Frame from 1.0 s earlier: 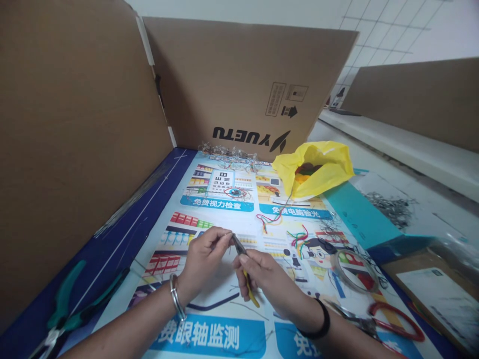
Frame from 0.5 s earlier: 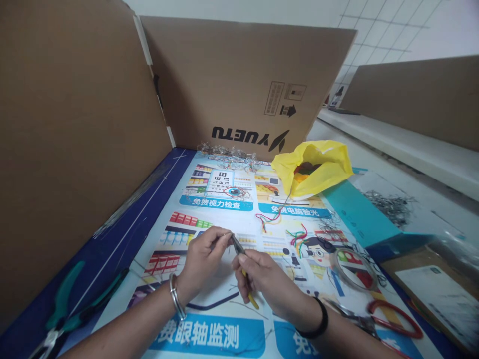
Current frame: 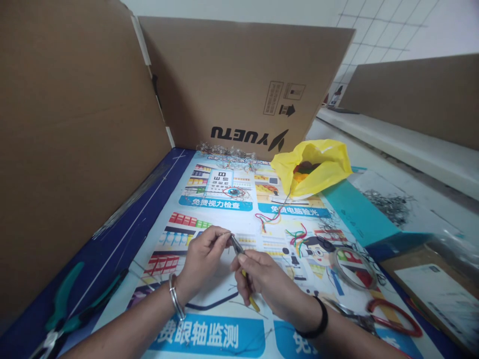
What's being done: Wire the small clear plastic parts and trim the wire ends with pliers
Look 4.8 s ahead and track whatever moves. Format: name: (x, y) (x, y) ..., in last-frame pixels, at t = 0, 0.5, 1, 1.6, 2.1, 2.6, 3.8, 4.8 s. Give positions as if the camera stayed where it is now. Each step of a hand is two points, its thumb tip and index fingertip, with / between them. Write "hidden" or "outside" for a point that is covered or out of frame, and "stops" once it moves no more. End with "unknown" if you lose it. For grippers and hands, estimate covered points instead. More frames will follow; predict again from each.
right hand: (240, 256)/(233, 269) (240, 257)/(235, 272) (238, 256)/(234, 272) (238, 256)/(234, 270) (238, 255)/(236, 271) (236, 264)/(241, 278) (239, 260)/(244, 276) (239, 257)/(243, 275)

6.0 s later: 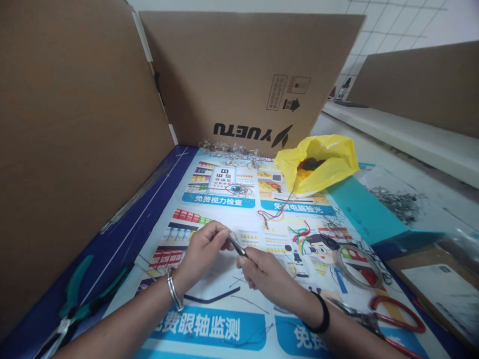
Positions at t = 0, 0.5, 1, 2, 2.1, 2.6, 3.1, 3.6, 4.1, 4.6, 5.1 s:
yellow-handled pliers: (245, 255) (258, 245) (251, 245) (255, 242) (256, 243) (252, 241) (250, 241) (249, 244) (243, 259) stops
small clear plastic part with wire: (232, 237) (233, 238) (238, 248) (243, 249) (244, 251) (239, 245) (238, 247) (239, 246) (230, 237) stops
left hand: (229, 231)/(229, 239) (228, 230)/(230, 239) (237, 238)/(236, 242) (239, 251)/(243, 256) (241, 251)/(245, 253) (233, 242)/(234, 245) (236, 242)/(233, 250) (237, 240)/(236, 247) (220, 226)/(222, 229) (225, 232)/(226, 234) (227, 232)/(226, 235)
right hand: (240, 258)/(245, 273) (249, 248)/(256, 257) (242, 246)/(243, 252) (246, 243)/(247, 250) (246, 242)/(247, 249) (245, 241)/(244, 253) (242, 243)/(243, 250) (241, 243)/(242, 252) (239, 259)/(236, 275) (236, 259)/(239, 284) (239, 256)/(241, 281)

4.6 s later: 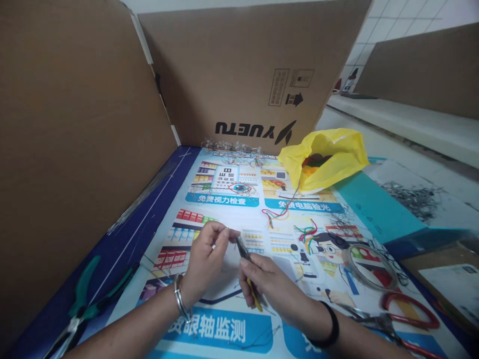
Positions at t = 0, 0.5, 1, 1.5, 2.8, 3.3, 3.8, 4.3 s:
right hand: (239, 259)/(243, 284) (242, 256)/(245, 281) (240, 259)/(247, 278) (242, 259)/(247, 287) (241, 257)/(251, 274) (241, 260)/(253, 276) (240, 261)/(253, 277) (241, 260)/(253, 281)

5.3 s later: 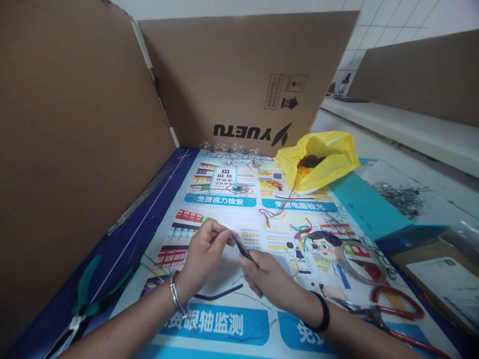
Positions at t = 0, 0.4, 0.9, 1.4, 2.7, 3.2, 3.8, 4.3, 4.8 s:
left hand: (229, 230)/(226, 234) (231, 229)/(225, 234) (229, 228)/(232, 222) (230, 228)/(232, 224) (228, 230)/(232, 226) (228, 230)/(229, 235) (228, 227)/(233, 226) (229, 228)/(230, 235) (230, 229)/(231, 238)
right hand: (240, 258)/(249, 272) (239, 261)/(250, 275) (241, 254)/(247, 277) (241, 252)/(247, 279) stops

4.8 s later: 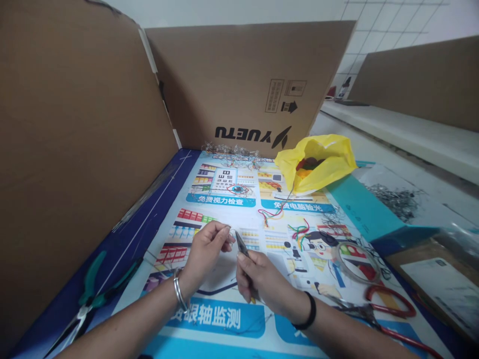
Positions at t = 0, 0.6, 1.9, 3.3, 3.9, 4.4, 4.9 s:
small clear plastic part with wire: (232, 237) (231, 234) (237, 240) (236, 240) (238, 242) (239, 248) (237, 242)
left hand: (229, 228)/(230, 236) (226, 225)/(227, 233) (232, 240)/(231, 247) (230, 240)/(229, 247) (233, 240)/(231, 246) (233, 245)/(234, 250) (229, 240)/(230, 244)
right hand: (238, 252)/(243, 278) (244, 251)/(254, 260) (254, 243)/(251, 240) (253, 245)/(253, 246) (255, 250)/(255, 253) (250, 257)/(257, 259) (249, 256)/(256, 255)

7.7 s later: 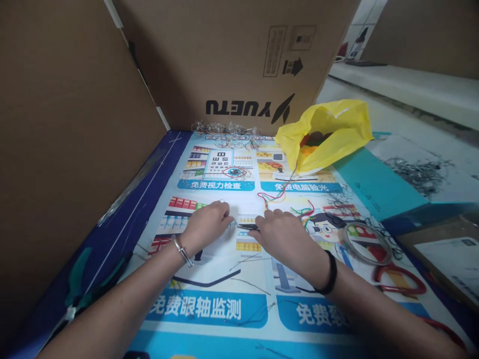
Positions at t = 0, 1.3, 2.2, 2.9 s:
left hand: (231, 218)/(225, 220) (229, 220)/(225, 222) (231, 213)/(231, 218) (233, 227)/(237, 214)
right hand: (253, 232)/(262, 229) (249, 232)/(260, 232) (251, 233)/(262, 236) (257, 231)/(269, 237)

